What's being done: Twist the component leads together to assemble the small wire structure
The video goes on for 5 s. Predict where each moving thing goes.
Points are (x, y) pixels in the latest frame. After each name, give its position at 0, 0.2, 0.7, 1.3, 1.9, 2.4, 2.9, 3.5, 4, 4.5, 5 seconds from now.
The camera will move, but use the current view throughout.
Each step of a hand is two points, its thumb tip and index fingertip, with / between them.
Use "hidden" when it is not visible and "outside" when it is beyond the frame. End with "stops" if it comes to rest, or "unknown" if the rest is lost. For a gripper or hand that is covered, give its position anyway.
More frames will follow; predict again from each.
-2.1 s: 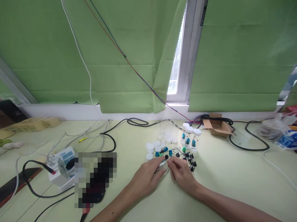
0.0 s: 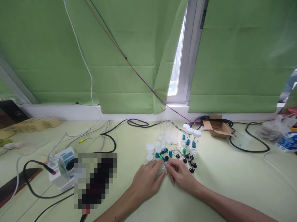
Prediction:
clear plastic tube with black part inside: (161, 170) (161, 170) (161, 172) (151, 167) (150, 169) (149, 169) (150, 169) (153, 167) (154, 166) (156, 167) (159, 172)
left hand: (163, 172)/(165, 165) (162, 173)/(165, 166) (162, 175)/(166, 168) (159, 162)/(157, 165) (157, 162)/(153, 165) (156, 161)/(153, 164) (158, 162)/(155, 167) (160, 165)/(157, 170) (156, 164)/(156, 169) (156, 167)/(158, 169) (156, 172)/(159, 172)
right hand: (165, 164)/(172, 174) (165, 164)/(171, 175) (164, 167)/(172, 176) (170, 160)/(173, 171) (171, 161)/(170, 160) (170, 166)/(168, 166) (167, 169)/(167, 174) (168, 167)/(168, 175) (167, 168)/(167, 175) (170, 172)/(168, 179) (170, 171)/(169, 177)

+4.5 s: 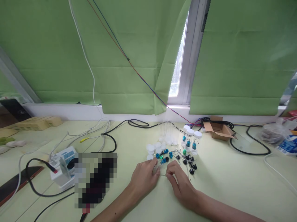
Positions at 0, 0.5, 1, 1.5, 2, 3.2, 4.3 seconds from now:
clear plastic tube with black part inside: (156, 168) (159, 173) (159, 173) (159, 173) (159, 172) (156, 166) (155, 167)
small metal hex key: (164, 175) (165, 173) (164, 173) (163, 173) (162, 172) (157, 166) (157, 167)
right hand: (170, 173)/(169, 180) (170, 172)/(169, 178) (171, 170)/(170, 177) (170, 170)/(169, 175) (171, 169)/(168, 174) (172, 165)/(171, 174) (172, 167)/(169, 165)

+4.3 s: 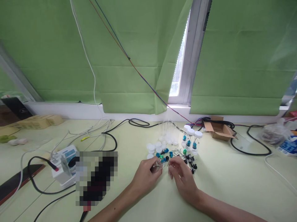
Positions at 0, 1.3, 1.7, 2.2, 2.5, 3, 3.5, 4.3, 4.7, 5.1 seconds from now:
clear plastic tube with black part inside: (155, 166) (167, 173) (166, 170) (166, 170) (165, 169) (164, 166) (165, 170) (166, 173) stops
white plastic cap: (150, 157) hidden hidden (150, 157) (150, 157) (150, 152) (149, 156) (148, 163) stops
left hand: (159, 168)/(160, 171) (167, 180)/(168, 161) (152, 157)/(155, 157) (152, 158)/(153, 156) (151, 160)/(153, 156) (147, 149)/(151, 151) (151, 152)/(152, 162) (156, 159)/(153, 166) stops
right hand: (172, 166)/(169, 165) (169, 170)/(169, 166) (166, 171)/(166, 163) (165, 175)/(162, 164) (164, 175)/(161, 166) (165, 173)/(163, 163) (163, 175)/(162, 167) (163, 178)/(163, 174) stops

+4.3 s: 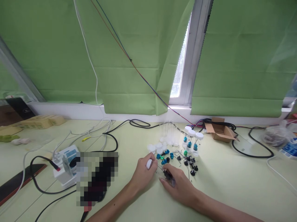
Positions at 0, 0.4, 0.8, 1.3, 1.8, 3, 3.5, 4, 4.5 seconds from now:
clear plastic tube with black part inside: (167, 175) (166, 175) (166, 175) (166, 175) (167, 175) (166, 173) (165, 173) (166, 175) (176, 161)
white plastic cap: (149, 163) (149, 164) (150, 164) (150, 164) (151, 165) (152, 164) (152, 165) (152, 166) (168, 155)
left hand: (157, 160)/(154, 167) (155, 161)/(154, 167) (155, 161)/(154, 167) (155, 161)/(154, 168) (155, 162)/(155, 169) (164, 163)/(159, 163) (162, 162)/(157, 168) (162, 165)/(157, 170) (159, 171)/(157, 157)
right hand: (164, 180)/(163, 175) (164, 180)/(163, 175) (163, 180)/(164, 176) (163, 180)/(163, 175) (163, 181)/(162, 175) (164, 178)/(162, 171) (164, 180)/(162, 174) (163, 182)/(162, 177) (172, 165)/(172, 163)

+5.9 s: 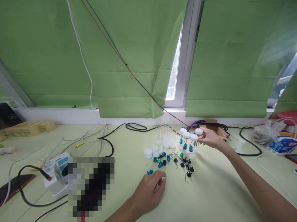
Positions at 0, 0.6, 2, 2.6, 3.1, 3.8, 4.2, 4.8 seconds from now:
blue component with metal stem: (150, 173) (150, 173) (150, 173) (150, 173) (150, 171) (151, 170) (154, 164) (161, 174)
left hand: (163, 180)/(166, 180) (164, 182)/(167, 181) (164, 184)/(168, 187) (162, 179)/(166, 181) (159, 170)/(160, 175) (153, 160)/(156, 167) (154, 160)/(154, 163) (163, 168)/(162, 169)
right hand: (197, 139)/(197, 136) (199, 140)/(197, 134) (166, 163)/(161, 164) (164, 164)/(162, 165) (163, 162)/(162, 166) (155, 163)/(156, 167) (157, 159)/(157, 162) (176, 154)/(172, 154)

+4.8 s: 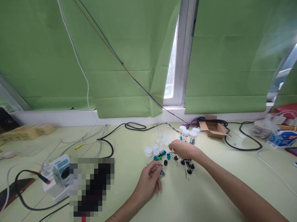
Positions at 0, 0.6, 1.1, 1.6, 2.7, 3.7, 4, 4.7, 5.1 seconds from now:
right hand: (176, 152)/(172, 152) (179, 152)/(174, 153) (178, 151)/(173, 153) (174, 151)/(172, 153) (166, 158)/(164, 157) (172, 146)/(168, 147) unknown

